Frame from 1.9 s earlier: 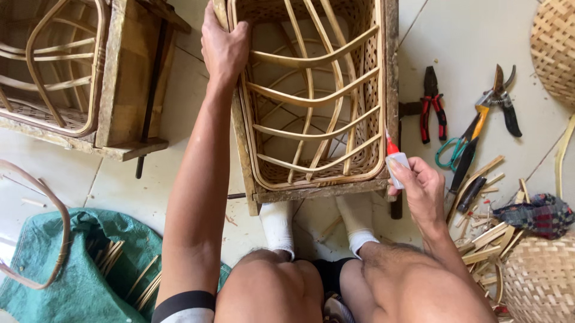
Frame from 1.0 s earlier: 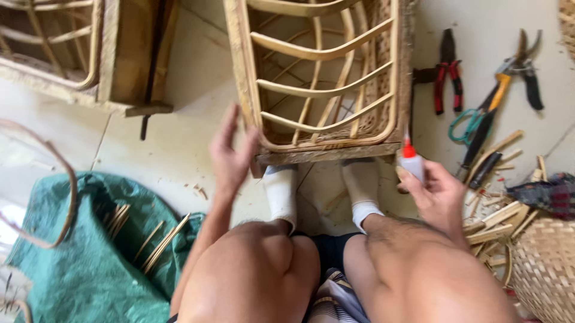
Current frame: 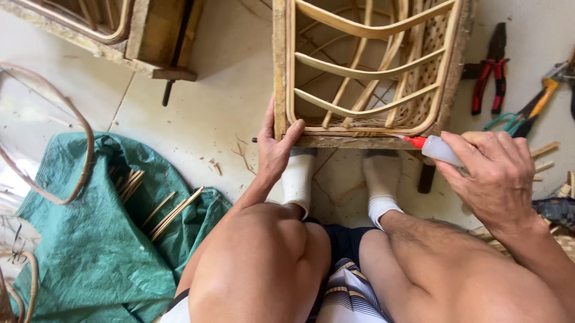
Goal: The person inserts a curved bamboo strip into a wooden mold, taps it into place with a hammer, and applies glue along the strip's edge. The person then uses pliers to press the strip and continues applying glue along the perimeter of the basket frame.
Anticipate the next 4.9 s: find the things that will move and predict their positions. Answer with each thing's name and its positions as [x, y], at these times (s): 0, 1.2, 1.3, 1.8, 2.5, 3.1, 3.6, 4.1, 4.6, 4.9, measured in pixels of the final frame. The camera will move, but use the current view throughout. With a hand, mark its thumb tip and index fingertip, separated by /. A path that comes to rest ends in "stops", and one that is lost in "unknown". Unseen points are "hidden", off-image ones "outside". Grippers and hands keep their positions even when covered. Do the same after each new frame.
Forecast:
small glue bottle with red nozzle: [437, 148] [384, 151] [384, 151] [364, 149] [300, 82] [296, 72] [295, 19] outside outside outside
wooden mold holding a woven bamboo basket: [368, 45] [381, 51] [380, 49] [377, 47] [376, 57] [376, 54] [380, 48] [379, 39] stops
left hand: [301, 124]/[277, 93] [277, 122]/[282, 104] [277, 123]/[283, 105] [275, 124]/[282, 105] [276, 130]/[279, 112] stops
right hand: [442, 166]/[447, 136] [391, 164]/[390, 139] [391, 164]/[390, 139] [372, 165]/[370, 138] [311, 71]/[292, 61] [304, 53]/[292, 43] [304, 2]/outside outside outside outside

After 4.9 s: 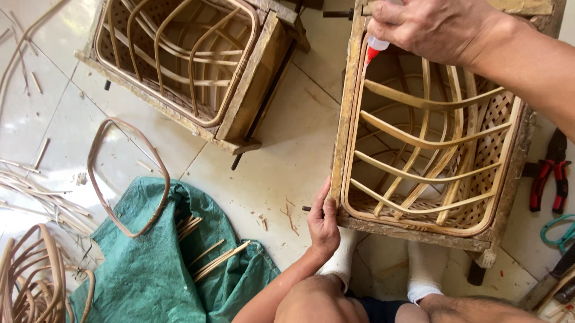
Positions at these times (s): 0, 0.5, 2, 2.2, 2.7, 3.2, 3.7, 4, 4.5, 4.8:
small glue bottle with red nozzle: [377, 43] [366, 13] [451, 8] [481, 2] outside [528, 4] [552, 81] [552, 77] outside outside
wooden mold holding a woven bamboo basket: [433, 130] [426, 120] [416, 121] [412, 122] [404, 121] [403, 117] [414, 111] [417, 111] [421, 112] [422, 113]
left hand: [331, 199]/[330, 180] [328, 198]/[326, 178] [326, 195]/[321, 174] [322, 195]/[318, 176] [319, 193]/[314, 174] [320, 190]/[314, 171] [330, 188]/[323, 169] [330, 189]/[323, 170] [332, 190]/[327, 170] [334, 190]/[328, 171]
right hand: [383, 17]/[386, 18] outside [462, 18]/[474, 1] [486, 12]/outside [514, 12]/outside [539, 9]/outside [560, 78]/[532, 92] [562, 70]/[537, 86] outside outside

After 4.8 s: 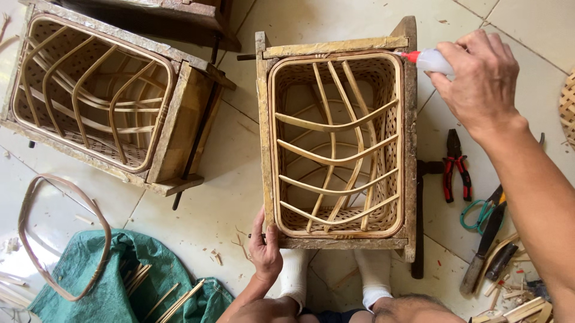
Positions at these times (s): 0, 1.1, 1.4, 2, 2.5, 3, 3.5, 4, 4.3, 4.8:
small glue bottle with red nozzle: [431, 61] [417, 156] [418, 141] [422, 194] [418, 207] [421, 230] [420, 253] [439, 259] [436, 250] [427, 252]
wooden mold holding a woven bamboo basket: [337, 145] [335, 146] [334, 146] [341, 141] [340, 145] [342, 146] [344, 149] [353, 154] stops
left hand: [271, 225]/[265, 207] [267, 227]/[265, 208] [264, 228]/[264, 210] [269, 223]/[268, 205] [270, 225]/[269, 206] [275, 225]/[270, 206] [278, 225]/[270, 207] [304, 231]/[277, 195] stops
right hand: [434, 75]/[442, 55] [419, 154]/[415, 163] [420, 140]/[413, 147] [426, 193]/[416, 198] [422, 205]/[412, 212] [426, 229]/[415, 232] [423, 252]/[412, 254] [438, 270]/[446, 243] [441, 262]/[442, 239] [433, 264]/[433, 242]

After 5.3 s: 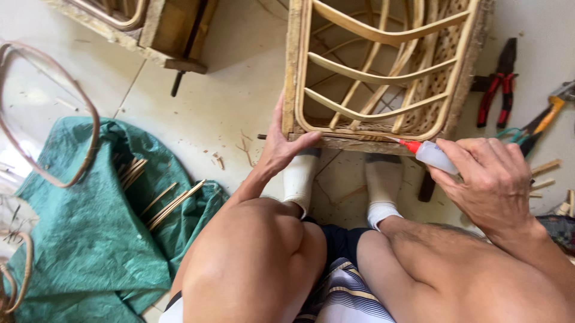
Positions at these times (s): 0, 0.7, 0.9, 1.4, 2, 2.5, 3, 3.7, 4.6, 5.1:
small glue bottle with red nozzle: [433, 156] [407, 156] [408, 156] [393, 154] [377, 155] [366, 153] [315, 80] [301, 46] outside outside
wooden mold holding a woven bamboo basket: [386, 40] [390, 51] [390, 51] [390, 53] [388, 53] [391, 53] [388, 49] [385, 39] [387, 20] [388, 18]
left hand: [318, 136]/[286, 88] [320, 146]/[290, 90] [322, 147]/[291, 91] [326, 151]/[292, 92] [324, 152]/[290, 94] [325, 155]/[291, 95] [297, 135]/[285, 105] [297, 132]/[285, 103] [295, 130]/[281, 99] [294, 129]/[281, 98]
right hand: [436, 168]/[442, 142] [411, 169]/[413, 142] [411, 168]/[414, 143] [399, 169]/[401, 141] [380, 168]/[383, 143] [371, 167]/[375, 141] [327, 73]/[310, 61] [310, 26]/[297, 18] outside outside

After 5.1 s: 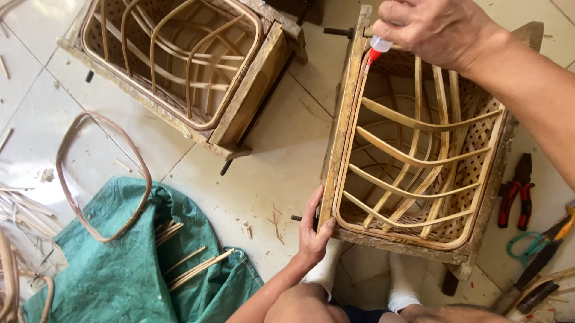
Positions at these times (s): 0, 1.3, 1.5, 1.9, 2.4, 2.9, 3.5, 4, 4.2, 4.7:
small glue bottle with red nozzle: [381, 44] [486, 59] [500, 62] [539, 129] [518, 138] [512, 166] [466, 258] [467, 250] [481, 236] [480, 256]
wooden mold holding a woven bamboo basket: [424, 146] [419, 149] [416, 149] [408, 141] [406, 142] [403, 141] [403, 136] [405, 141] [404, 142] [408, 148]
left hand: [333, 221]/[321, 189] [326, 216]/[321, 189] [325, 215]/[320, 190] [322, 211]/[315, 187] [320, 213]/[314, 188] [318, 209]/[312, 187] [318, 208]/[312, 185] [321, 213]/[315, 188] stops
right hand: [390, 23]/[395, 25] [496, 69]/[505, 57] [511, 69]/[521, 60] [537, 141]/[525, 133] [528, 139]/[503, 148] [529, 172]/[506, 163] [473, 262]/[457, 256] [474, 254]/[458, 253] [486, 241]/[469, 236] [479, 263]/[478, 251]

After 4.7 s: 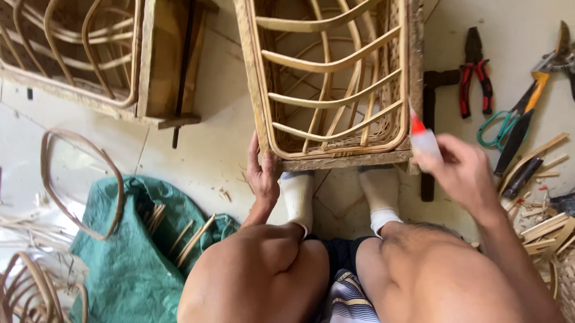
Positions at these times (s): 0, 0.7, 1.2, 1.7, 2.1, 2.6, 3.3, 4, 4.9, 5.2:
small glue bottle with red nozzle: [424, 144] [431, 150] [408, 153] [390, 155] [370, 154] [357, 151] [495, 1] outside outside hidden
wooden mold holding a woven bamboo basket: [331, 58] [338, 55] [347, 57] [355, 59] [361, 56] [367, 39] [315, 35] [312, 43] [323, 40] [336, 27]
left hand: [268, 152]/[257, 132] [290, 171]/[254, 144] [296, 165]/[265, 139] [297, 162]/[268, 137] [299, 162]/[270, 137] [298, 157]/[274, 134] [243, 139]/[229, 130] [239, 143]/[229, 130] [242, 147]/[230, 134] [223, 177]/[203, 163]
right hand: [421, 150]/[424, 140] [441, 162]/[439, 137] [418, 168]/[414, 140] [400, 169]/[394, 141] [381, 170]/[374, 142] [371, 166]/[362, 141] [480, 28]/outside outside outside unknown

